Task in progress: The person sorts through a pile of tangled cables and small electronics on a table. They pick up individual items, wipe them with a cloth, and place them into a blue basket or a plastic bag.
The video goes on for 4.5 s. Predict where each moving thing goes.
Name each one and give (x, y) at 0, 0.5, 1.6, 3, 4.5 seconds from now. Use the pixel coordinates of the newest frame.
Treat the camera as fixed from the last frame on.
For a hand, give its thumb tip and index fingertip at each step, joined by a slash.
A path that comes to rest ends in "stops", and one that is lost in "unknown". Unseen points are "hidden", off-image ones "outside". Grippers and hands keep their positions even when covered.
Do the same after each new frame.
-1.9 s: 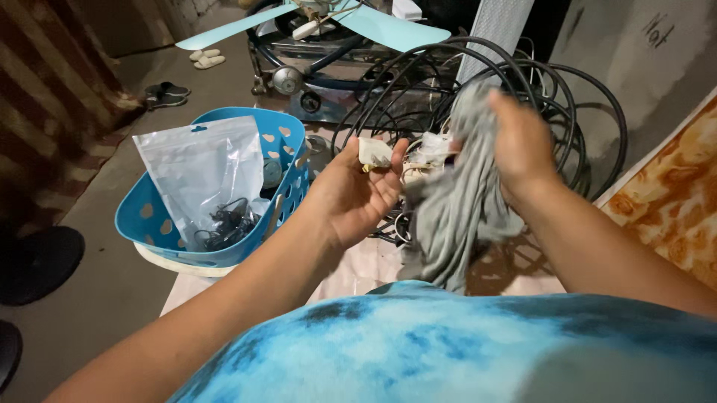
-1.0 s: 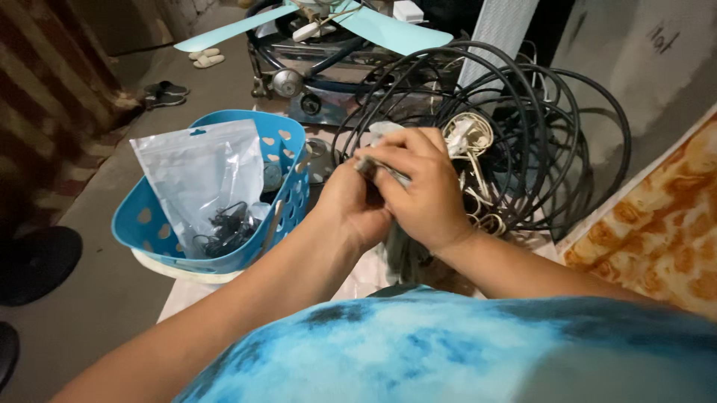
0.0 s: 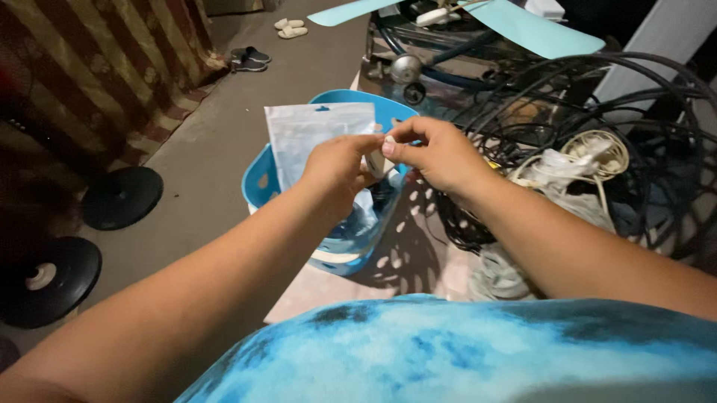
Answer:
white charger plug: (379, 161) (393, 119) (343, 67) (343, 142) (363, 121)
plastic zip bag with black cables: (314, 157) (330, 174) (325, 171) (318, 118) (325, 73)
left hand: (377, 137)/(380, 139) (312, 99)/(312, 95) (318, 118)/(313, 117) (268, 93)/(284, 92) outside
right hand: (386, 149)/(387, 147) (399, 96)/(396, 98) (350, 59)/(355, 45) (400, 131)/(400, 126) outside

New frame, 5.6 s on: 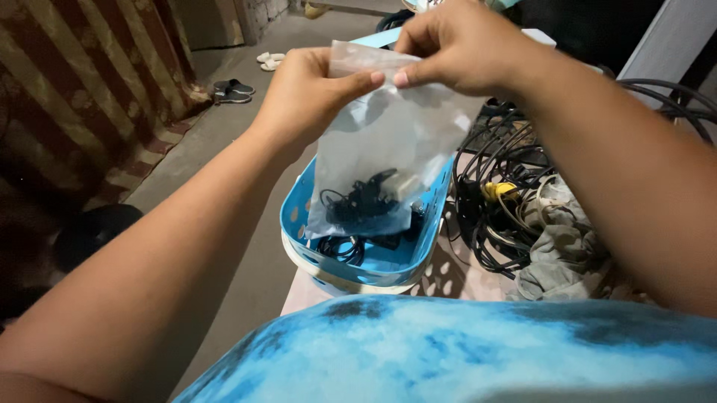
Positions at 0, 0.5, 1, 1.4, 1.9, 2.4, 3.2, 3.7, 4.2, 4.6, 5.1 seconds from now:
white charger plug: (406, 186) (399, 210) (571, 138) (513, 261) (532, 279) (543, 283) (540, 273) (529, 265) (535, 260) (525, 256) (526, 271)
plastic zip bag with black cables: (381, 146) (378, 172) (549, 89) (496, 232) (516, 247) (521, 252) (525, 236) (517, 234) (517, 230) (504, 232) (496, 251)
left hand: (375, 82)/(374, 78) (364, 115)/(367, 115) (510, 14)/(487, 38) (472, 181)/(455, 193) (490, 199)/(480, 200) (497, 203)/(483, 205) (500, 191)/(489, 196) (497, 182)/(492, 190) (495, 185)/(486, 194) (503, 263)/(489, 236) (494, 260)/(482, 244)
right hand: (399, 87)/(399, 79) (442, 151)/(443, 143) unknown

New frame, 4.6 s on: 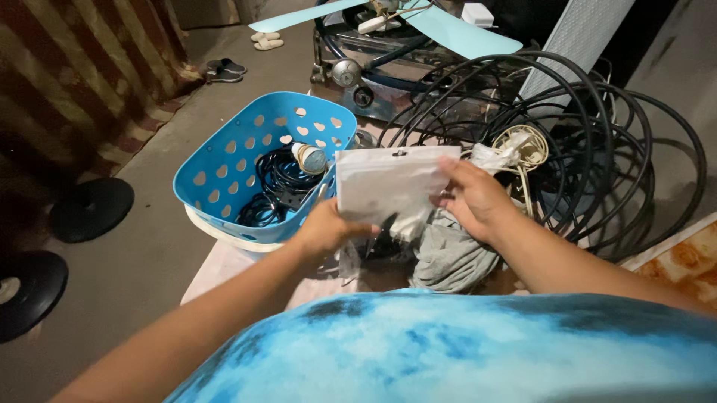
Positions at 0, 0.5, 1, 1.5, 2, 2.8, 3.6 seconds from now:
white charger plug: (408, 226) (413, 242) (410, 248) hidden hidden hidden (307, 106)
plastic zip bag with black cables: (390, 204) (386, 223) (382, 223) (378, 210) (389, 201) (400, 184) (321, 143)
left hand: (376, 231)/(377, 208) (382, 230)/(378, 216) (384, 203)/(383, 197) (371, 183)/(378, 187) (380, 201)/(355, 166) (395, 215)/(362, 154) (274, 119)/(295, 142)
right hand: (444, 161)/(435, 160) (406, 207)/(408, 205) (399, 197)/(397, 193) (414, 181)/(411, 184) (446, 178)/(433, 179) (443, 161)/(435, 168) (341, 105)/(317, 131)

